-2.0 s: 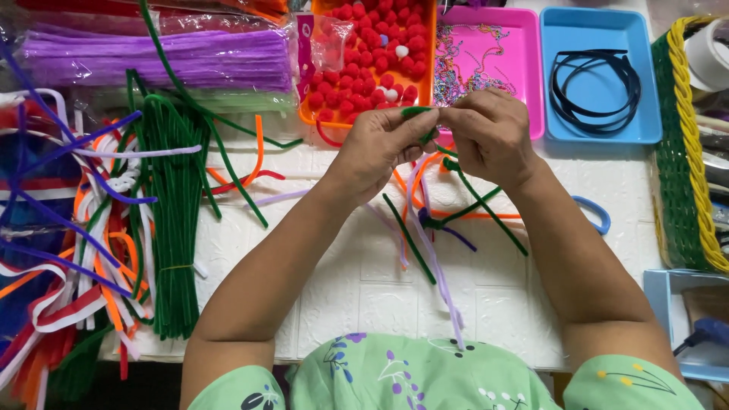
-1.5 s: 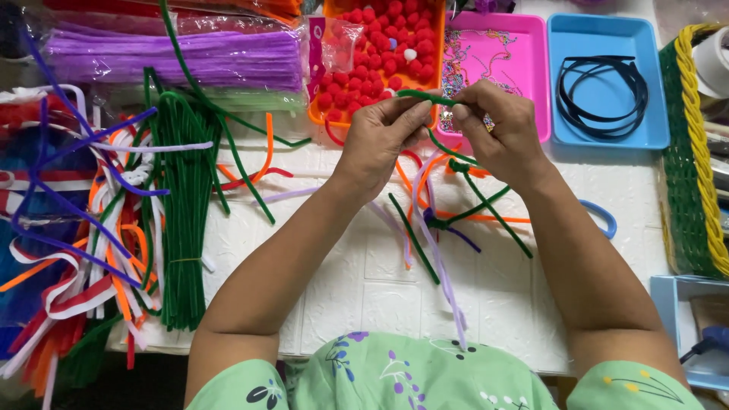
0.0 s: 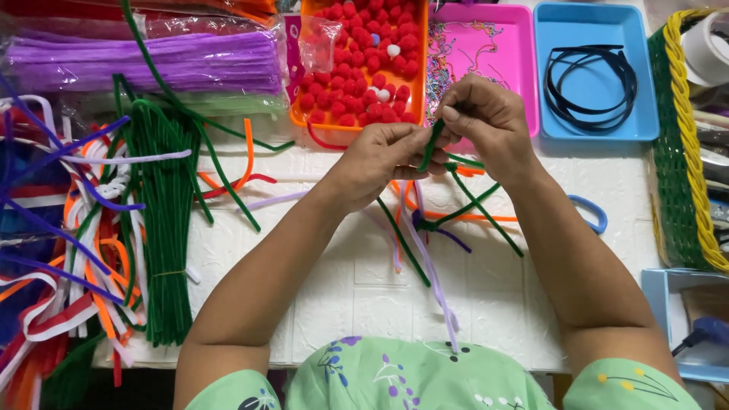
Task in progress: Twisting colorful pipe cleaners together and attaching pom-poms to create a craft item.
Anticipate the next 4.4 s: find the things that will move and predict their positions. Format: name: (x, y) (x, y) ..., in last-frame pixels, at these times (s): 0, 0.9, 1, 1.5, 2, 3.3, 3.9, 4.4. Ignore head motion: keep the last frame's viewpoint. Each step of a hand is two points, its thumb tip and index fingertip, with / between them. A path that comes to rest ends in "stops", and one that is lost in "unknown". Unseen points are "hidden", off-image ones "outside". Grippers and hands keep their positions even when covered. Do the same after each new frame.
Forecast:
green pipe cleaner leaf piece: (433, 139) (427, 121) (426, 122) (416, 131) (416, 143) (432, 153) (439, 134) (422, 129)
left hand: (430, 132)/(449, 141) (431, 133)/(430, 132) (430, 133)/(429, 132) (412, 124)/(415, 126) (411, 142)/(416, 122) (422, 146)/(424, 164) (424, 143)/(425, 143) (435, 144)/(426, 159)
right hand: (443, 111)/(445, 111) (434, 112)/(439, 114) (433, 112)/(440, 113) (417, 135)/(410, 112) (421, 137)/(420, 129) (431, 151)/(434, 139) (430, 135)/(453, 138) (440, 142)/(446, 154)

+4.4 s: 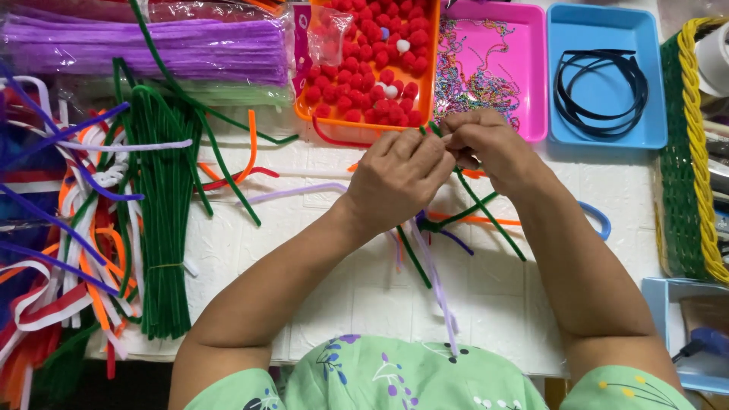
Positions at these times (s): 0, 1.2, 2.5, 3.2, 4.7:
left hand: (447, 146)/(437, 160) (432, 132)/(443, 122) (428, 115)/(431, 107) (422, 116)/(415, 125) (436, 122)/(440, 106)
right hand: (450, 143)/(455, 156) (446, 133)/(451, 137) (433, 128)/(437, 145) (432, 136)/(433, 143) (443, 136)/(442, 135)

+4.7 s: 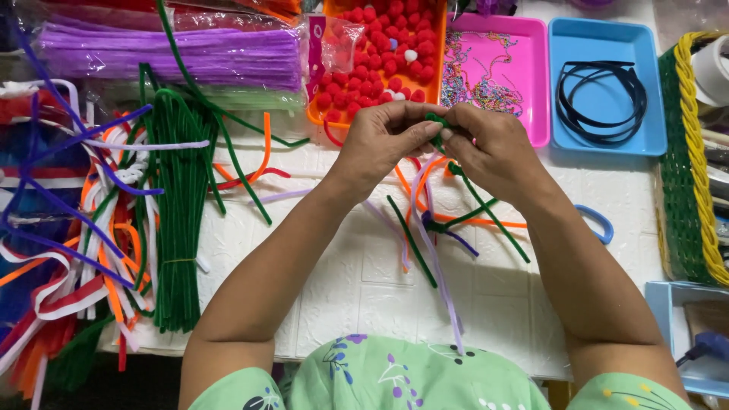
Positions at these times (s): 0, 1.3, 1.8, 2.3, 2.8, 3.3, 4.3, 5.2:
green pipe cleaner leaf piece: (436, 123) (430, 135) (440, 173) (443, 177) (442, 184) (447, 178) (448, 172) (432, 143)
left hand: (441, 124)/(445, 110) (437, 138)/(442, 130) (458, 183)/(462, 168) (450, 192)/(453, 143) (440, 187)/(450, 176) (442, 189)/(447, 178) (451, 190)/(452, 182) (445, 155)/(447, 135)
right hand: (448, 138)/(447, 138) (464, 145)/(464, 135) (455, 164)/(453, 164) (453, 170)/(447, 176) (439, 178)/(443, 182) (444, 184)/(437, 174) (453, 170)/(449, 155) (450, 160)/(443, 158)

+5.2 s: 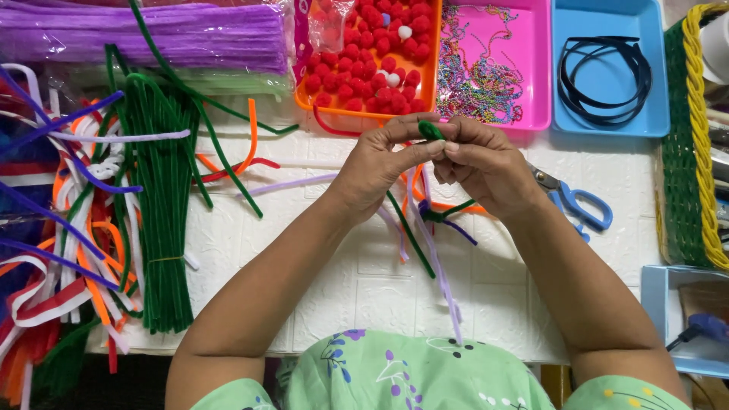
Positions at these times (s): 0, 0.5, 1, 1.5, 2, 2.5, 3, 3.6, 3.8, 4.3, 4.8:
green pipe cleaner leaf piece: (431, 131) (423, 129) (406, 114) (403, 112) (403, 111) (402, 110) (402, 111) (423, 135) stops
left hand: (445, 145)/(446, 123) (433, 129)/(432, 121) (415, 111)/(410, 103) (412, 111)/(408, 99) (411, 108)/(406, 96) (410, 107)/(405, 95) (410, 107)/(408, 104) (444, 136)/(439, 127) (442, 141)/(439, 128) stops
right hand: (449, 149)/(442, 147) (448, 136)/(434, 142) (443, 138)/(423, 117) (442, 145)/(427, 116) (435, 148)/(419, 115) (443, 151)/(418, 121) (434, 155)/(418, 116) (444, 139)/(440, 140) (451, 136)/(446, 140) (453, 130)/(453, 123) (445, 139)/(440, 133)

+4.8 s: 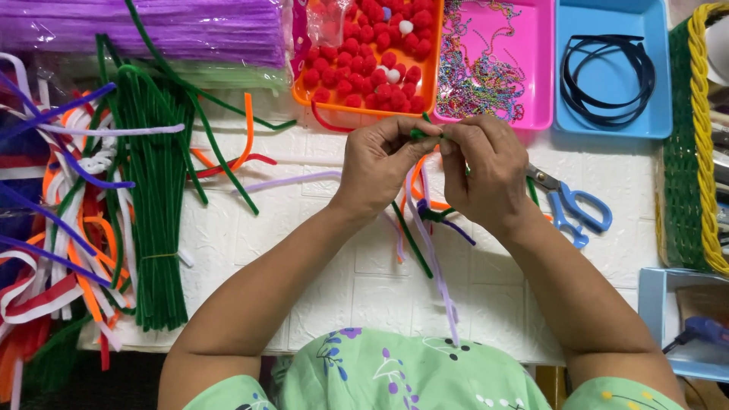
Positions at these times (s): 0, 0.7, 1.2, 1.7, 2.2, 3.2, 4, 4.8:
green pipe cleaner leaf piece: (424, 134) (433, 128) (441, 146) (450, 172) (453, 162) (424, 122) (407, 110) (382, 150)
blue pipe cleaner flower with green stem: (433, 213) (433, 213) (433, 213) (433, 213) (433, 213) (433, 213) (433, 213) (452, 183)
orange pipe cleaner flower with green stem: hidden hidden (456, 153) (456, 153) (456, 153) (456, 153) (461, 141) (474, 140)
lavender pipe cleaner: (434, 255) (434, 255) (434, 255) (434, 255) (434, 255) (434, 255) (434, 255) (509, 247)
left hand: (440, 139)/(438, 126) (447, 140)/(446, 122) (454, 163)/(457, 150) (447, 180)/(454, 178) (445, 169)/(446, 180) (424, 137)/(430, 128) (409, 123)/(418, 122) (373, 158)/(377, 156)
right hand: (447, 137)/(442, 131) (447, 139)/(443, 147) (457, 141)/(456, 127) (455, 167)/(463, 172) (460, 157)/(453, 168) (479, 142)/(489, 144) (484, 135)/(484, 114) (459, 196)/(469, 181)

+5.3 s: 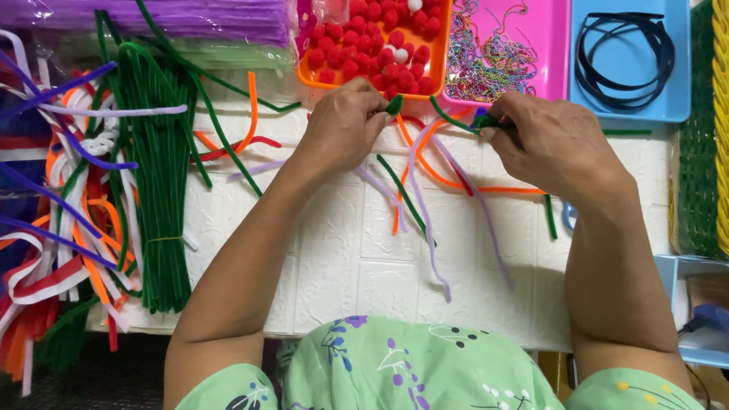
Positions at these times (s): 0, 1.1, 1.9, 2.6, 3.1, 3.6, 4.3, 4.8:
green pipe cleaner leaf piece: (394, 106) (409, 124) (404, 122) (395, 116) (401, 113) stops
short green pipe cleaner: (407, 199) (508, 131) (451, 124) (455, 130) (455, 136) (443, 141) (449, 140) (434, 147)
blue pipe cleaner flower with green stem: (485, 121) (462, 139) stops
red pipe cleaner flower: (424, 128) (424, 128) (424, 128) (424, 128) (420, 128) (443, 127) (442, 127) (433, 128)
left hand: (391, 115)/(387, 119) (400, 136)/(396, 146) (412, 138)/(421, 130) (404, 131)/(382, 110) (407, 139)/(397, 138) (428, 151)/(439, 142) (429, 148)/(427, 154) (421, 142)/(422, 141)
right hand: (493, 131)/(505, 121) (533, 106)/(508, 90) (477, 128)/(466, 125) (485, 134)/(469, 125) (485, 139)/(463, 132) (469, 131)/(460, 132) (466, 133)/(459, 132) (457, 163)/(458, 167)

